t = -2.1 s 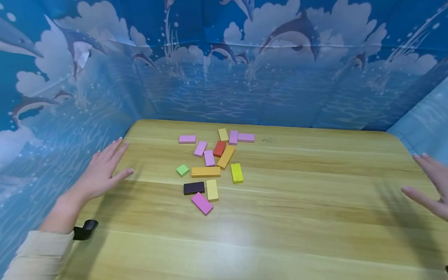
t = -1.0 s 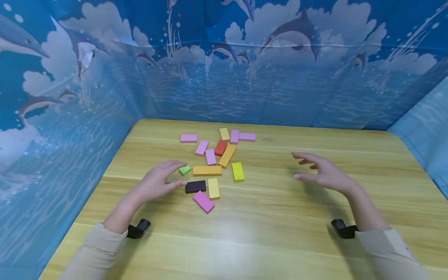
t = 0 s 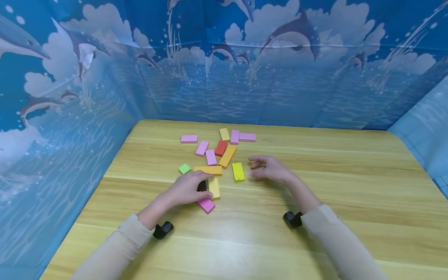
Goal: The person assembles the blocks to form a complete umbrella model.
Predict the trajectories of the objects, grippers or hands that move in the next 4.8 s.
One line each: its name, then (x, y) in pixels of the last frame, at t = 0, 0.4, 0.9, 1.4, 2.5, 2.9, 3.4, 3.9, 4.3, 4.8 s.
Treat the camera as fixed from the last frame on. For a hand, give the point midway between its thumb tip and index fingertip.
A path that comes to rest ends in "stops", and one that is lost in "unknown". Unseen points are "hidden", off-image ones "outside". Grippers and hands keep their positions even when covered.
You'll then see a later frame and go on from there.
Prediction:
bright yellow block: (238, 172) (238, 172) (237, 172) (237, 173) (239, 177) (248, 180) (259, 188) (267, 200) (268, 210) (264, 213)
pale yellow block: (214, 188) (214, 188) (214, 188) (215, 188) (218, 191) (219, 192) (219, 190) (221, 186) (230, 185) (243, 183)
left hand: (219, 186) (222, 187) (223, 187) (225, 188) (227, 190) (229, 187) (230, 184) (231, 180) (240, 179) (252, 177)
right hand: (256, 167) (248, 167) (244, 170) (243, 172) (247, 173) (257, 175) (267, 183) (274, 195) (275, 205) (271, 208)

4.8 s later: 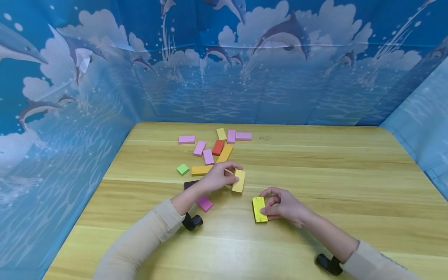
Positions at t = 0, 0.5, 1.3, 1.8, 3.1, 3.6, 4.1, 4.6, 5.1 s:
pale yellow block: (239, 181) (245, 184) (250, 188) (252, 188) stops
left hand: (248, 175) (254, 178) (260, 181) (260, 183) (261, 187) (262, 188) (261, 188) (261, 187) (255, 177)
right hand: (267, 204) (266, 207) (266, 208) (267, 222) (266, 222) (265, 224) (264, 224) (264, 222) (258, 211)

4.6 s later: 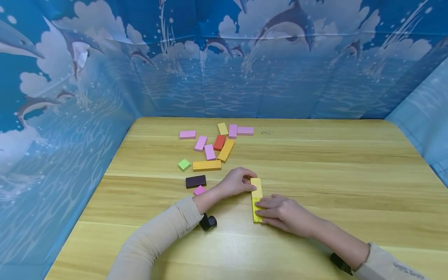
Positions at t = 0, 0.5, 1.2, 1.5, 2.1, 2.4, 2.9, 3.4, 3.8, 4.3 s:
left hand: (264, 183) (257, 173) (213, 153) (197, 153) (189, 145) (190, 140) (193, 135) (193, 137) stops
right hand: (266, 217) (261, 206) (260, 206) unknown

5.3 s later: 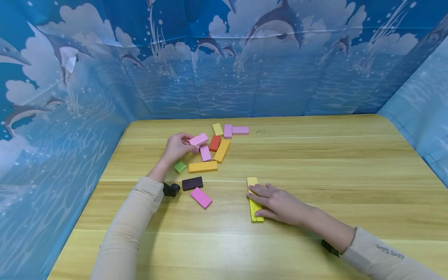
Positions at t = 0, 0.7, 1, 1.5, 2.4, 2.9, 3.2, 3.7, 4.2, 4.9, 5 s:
light pink block: (198, 140) (213, 150) (222, 155) (233, 162) (243, 166) (248, 166) stops
left hand: (203, 144) (217, 151) (225, 155) (238, 160) (249, 163) (252, 156) (256, 163) (258, 164) (260, 163) (254, 159) (252, 160)

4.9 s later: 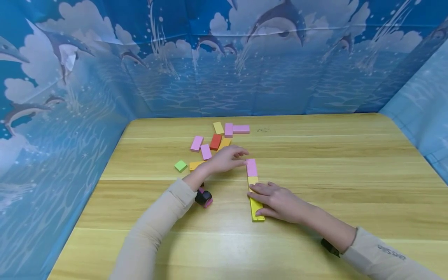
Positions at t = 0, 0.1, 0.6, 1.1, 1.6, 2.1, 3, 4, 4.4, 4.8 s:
left hand: (255, 158) (253, 159) (254, 175) (265, 190) unknown
right hand: (259, 204) (258, 204) (269, 186) (280, 169) (277, 159) (261, 147) (236, 142) (233, 148) (236, 149) (245, 147)

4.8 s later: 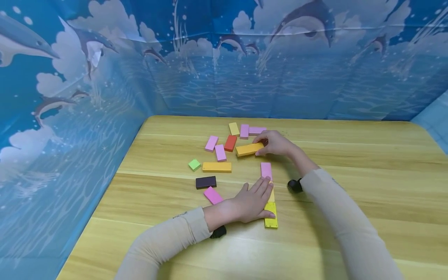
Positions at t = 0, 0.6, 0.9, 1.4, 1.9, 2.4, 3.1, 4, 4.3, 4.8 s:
long orange block: (250, 149) (268, 153) (276, 155) (279, 159) stops
right hand: (261, 150) (280, 154) (287, 156) (291, 159) (292, 161) (292, 161) (293, 159) (275, 180) stops

